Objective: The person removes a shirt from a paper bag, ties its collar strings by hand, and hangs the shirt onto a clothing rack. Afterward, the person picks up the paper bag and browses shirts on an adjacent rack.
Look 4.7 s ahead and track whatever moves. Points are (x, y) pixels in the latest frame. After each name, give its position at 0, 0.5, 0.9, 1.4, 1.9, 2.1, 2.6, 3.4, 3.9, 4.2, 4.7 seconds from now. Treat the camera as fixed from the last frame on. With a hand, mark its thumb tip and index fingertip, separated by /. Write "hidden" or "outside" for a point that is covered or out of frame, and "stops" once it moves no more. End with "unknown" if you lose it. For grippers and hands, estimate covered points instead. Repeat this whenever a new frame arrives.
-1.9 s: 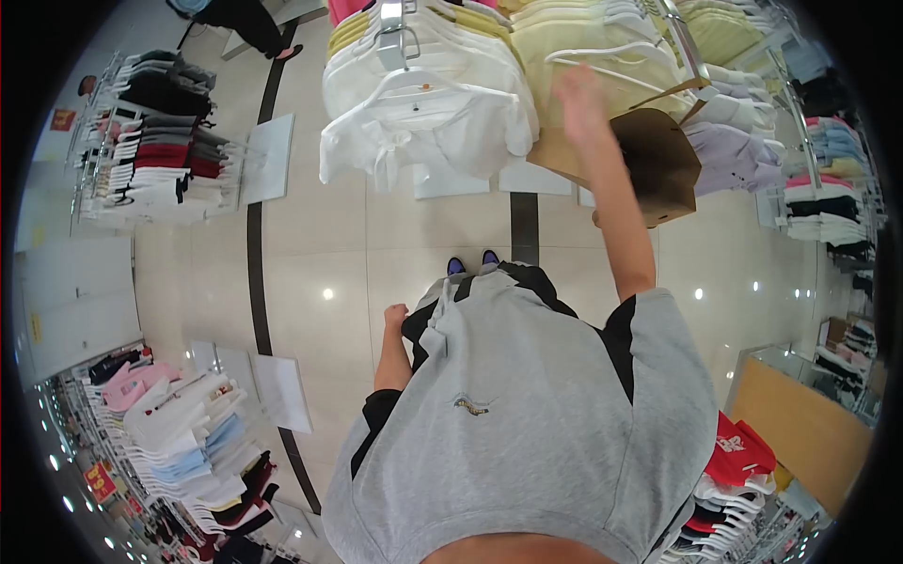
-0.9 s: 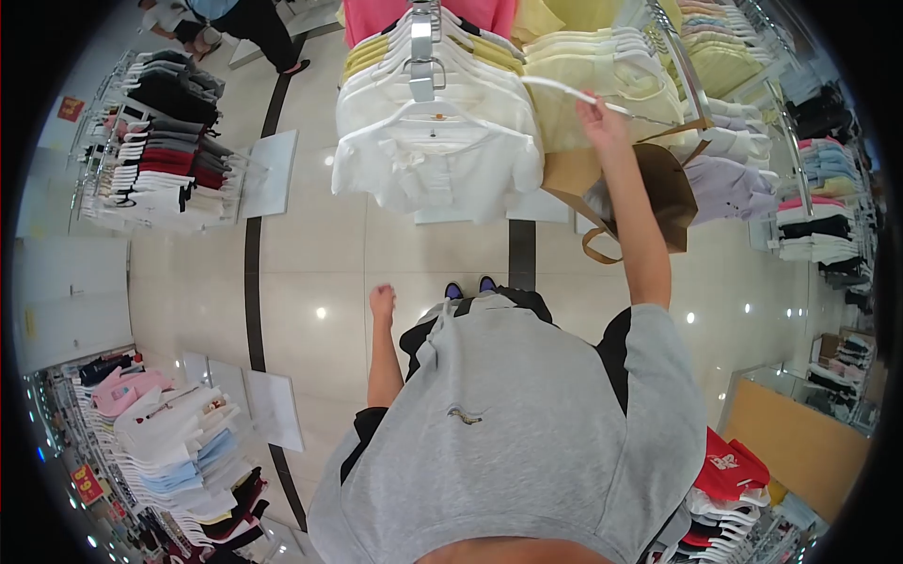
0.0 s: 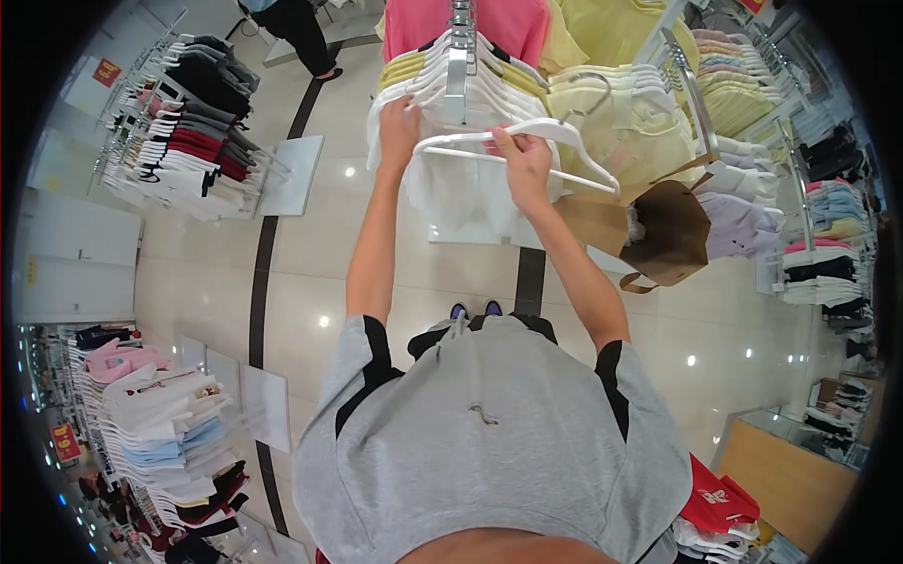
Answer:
white plastic hanger: (525, 144) (458, 146) (466, 136) stops
white short-sleeved shirt with collar ties: (635, 226) (635, 226) (635, 226) (635, 226) (609, 228) (616, 229) (639, 232) (474, 242) (402, 245) (411, 242) (425, 223)
left hand: (416, 106)/(412, 96) (368, 195)/(366, 190) (398, 251)/(397, 246) (393, 299)/(392, 295) (402, 316)/(401, 312) (408, 310)/(407, 306) (419, 287)/(420, 283) (452, 239)/(459, 221) (454, 240)/(440, 216) (463, 241)/(450, 216) (447, 235)/(441, 216)
right hand: (499, 130)/(497, 128) (414, 145)/(417, 147) (534, 198)/(525, 193) (612, 229)/(619, 203) (595, 237)/(605, 239) (596, 253)/(605, 246) (629, 231)/(626, 211) (436, 322)/(422, 287) (460, 259)/(478, 212) (455, 261)/(465, 219) (469, 269)/(465, 250)

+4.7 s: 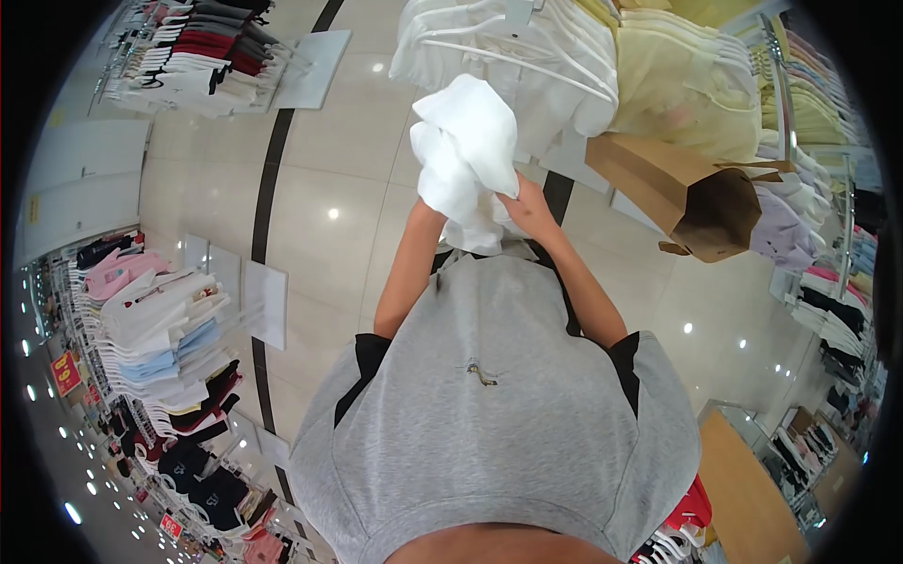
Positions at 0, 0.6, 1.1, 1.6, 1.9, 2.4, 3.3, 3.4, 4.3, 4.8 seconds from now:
white short-sleeved shirt with collar ties: (466, 155) (517, 154) (501, 151) (470, 144) (369, 117) (423, 89) (510, 112) (504, 115) (421, 111) (450, 102)
left hand: (479, 154)/(475, 130) (398, 148)/(417, 142) (519, 174)/(528, 155) (453, 185)/(452, 173) (405, 149)/(387, 128) (482, 112)/(486, 92) (476, 117)/(471, 112) (468, 113)/(460, 104) (487, 155)/(513, 153) (392, 71)/(401, 67)
right hand: (498, 194)/(496, 172) (557, 142)/(530, 140) (487, 182)/(476, 181) (494, 154)/(478, 153) (479, 144)/(453, 141) (504, 148)/(497, 141) (506, 134)/(514, 123) (513, 128)/(516, 120) (474, 127)/(478, 107) (548, 127)/(548, 120)

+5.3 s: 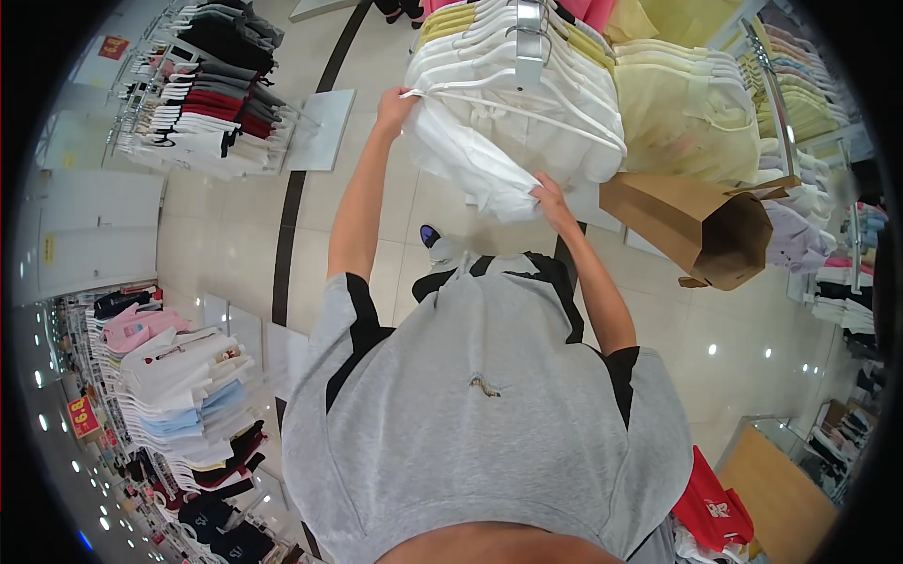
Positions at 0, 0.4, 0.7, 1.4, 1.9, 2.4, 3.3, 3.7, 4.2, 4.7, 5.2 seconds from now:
white short-sleeved shirt with collar ties: (470, 158) (468, 160) (458, 148) (439, 127) (482, 149) (515, 146) (521, 140) (513, 151) (513, 143) stops
left hand: (419, 97)/(414, 96) (427, 87)/(425, 89) (432, 70)/(425, 63) (449, 76)/(444, 72) (407, 71)/(414, 75) (433, 63)/(434, 62) (407, 86)/(398, 89) (494, 157)/(486, 163) (504, 176)/(495, 183) (503, 178)/(496, 185) (491, 173)/(490, 185)
right hand: (532, 190)/(529, 188) (520, 179)/(517, 178) (513, 176)/(510, 169) (465, 143)/(465, 127) (552, 165)/(573, 170) (625, 131)/(631, 137) (633, 122)/(641, 127) (560, 155)/(572, 161) (527, 132)/(538, 114) (543, 183)/(555, 158) (527, 188)/(527, 183)

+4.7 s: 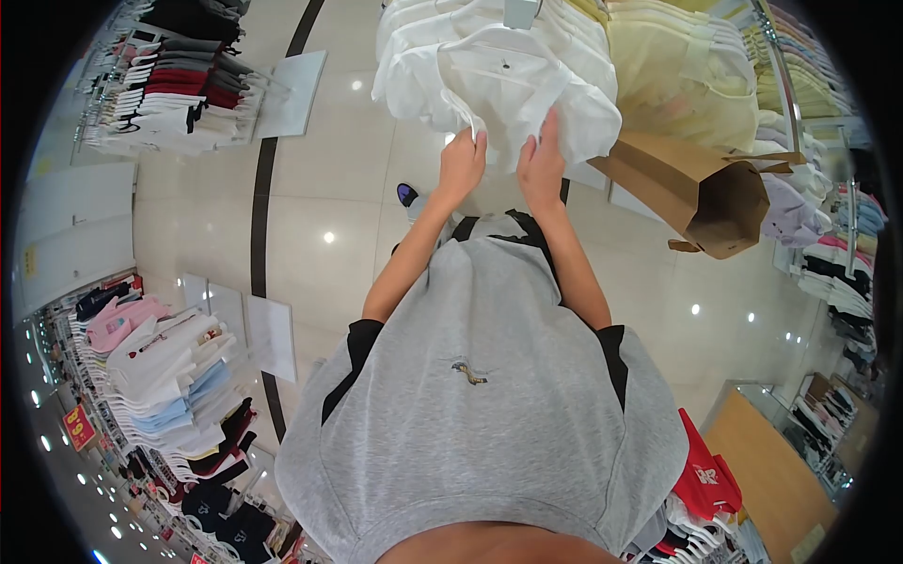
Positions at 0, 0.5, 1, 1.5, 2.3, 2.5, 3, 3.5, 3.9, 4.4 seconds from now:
left hand: (484, 133)/(478, 140) (471, 128)/(471, 140) (473, 127)/(470, 131) (457, 129)/(462, 125) (469, 133)/(475, 133) (475, 131)/(480, 130) (479, 127)/(482, 128) (483, 125)/(486, 124) stops
right hand: (530, 139)/(543, 112) (511, 143)/(511, 138) (481, 120)/(488, 115) (489, 134)/(497, 125) (488, 137)/(495, 129) (493, 135)/(496, 123) (498, 132)/(496, 125) (501, 131)/(499, 122) stops

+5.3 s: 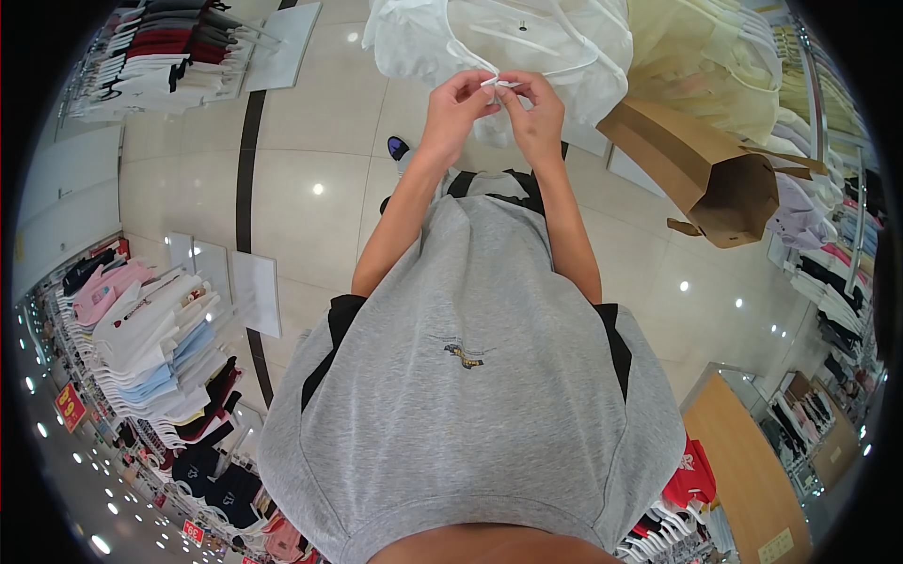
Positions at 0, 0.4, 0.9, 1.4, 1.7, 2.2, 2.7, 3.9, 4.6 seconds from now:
left hand: (489, 88)/(495, 78) (495, 91)/(485, 82) (494, 90)/(483, 78) (492, 89)/(485, 79) (495, 89)/(488, 80) (495, 88)/(493, 76) (498, 90)/(497, 76) (514, 91)/(512, 77) (511, 79)/(497, 60)
right hand: (503, 88)/(504, 76) (501, 87)/(502, 74) (502, 86)/(502, 77) (501, 88)/(503, 82) (508, 86)/(504, 80) (508, 86)/(504, 77) (510, 83)/(507, 77) (526, 84)/(528, 75) (523, 94)/(531, 69)

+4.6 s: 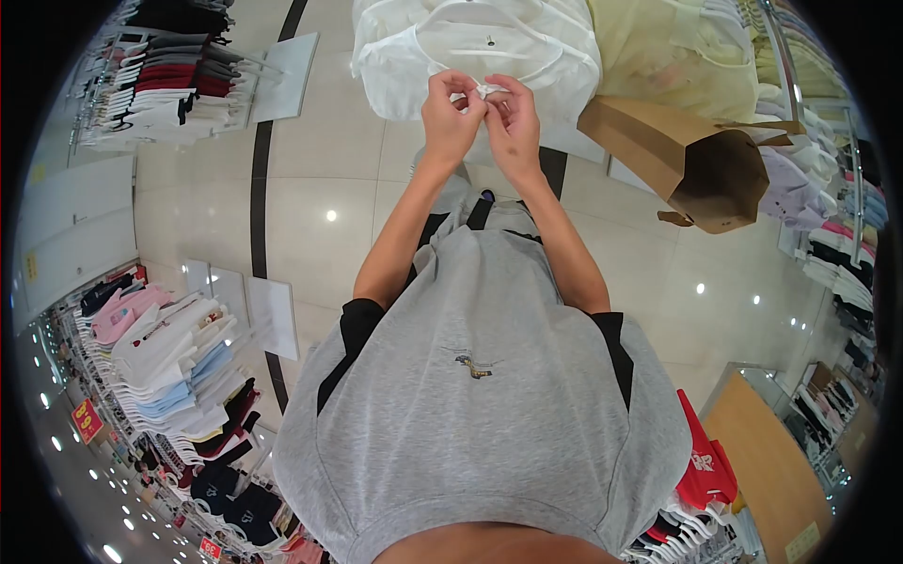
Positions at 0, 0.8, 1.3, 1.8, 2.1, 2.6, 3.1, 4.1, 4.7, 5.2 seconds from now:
white short-sleeved shirt with collar ties: (477, 68) (482, 70) (484, 79) (472, 72) (470, 72) (462, 75) (459, 69) (464, 73) (484, 93) (484, 98)
left hand: (478, 93)/(462, 78) (469, 88)/(447, 66) (457, 77)/(435, 70) (470, 122)/(457, 99) (466, 109)/(468, 108) (452, 111)/(461, 114) (455, 111)/(458, 113) (472, 118)/(466, 117) (485, 135)/(489, 132) (487, 140)/(484, 135)
right hand: (489, 105)/(493, 81) (479, 123)/(495, 98) (482, 111)/(486, 105) (482, 120)/(481, 117) (490, 121)/(493, 121) (473, 126)/(483, 125) (469, 121)/(477, 118) (479, 123)/(483, 109) (492, 147)/(496, 132) (500, 147)/(505, 137)

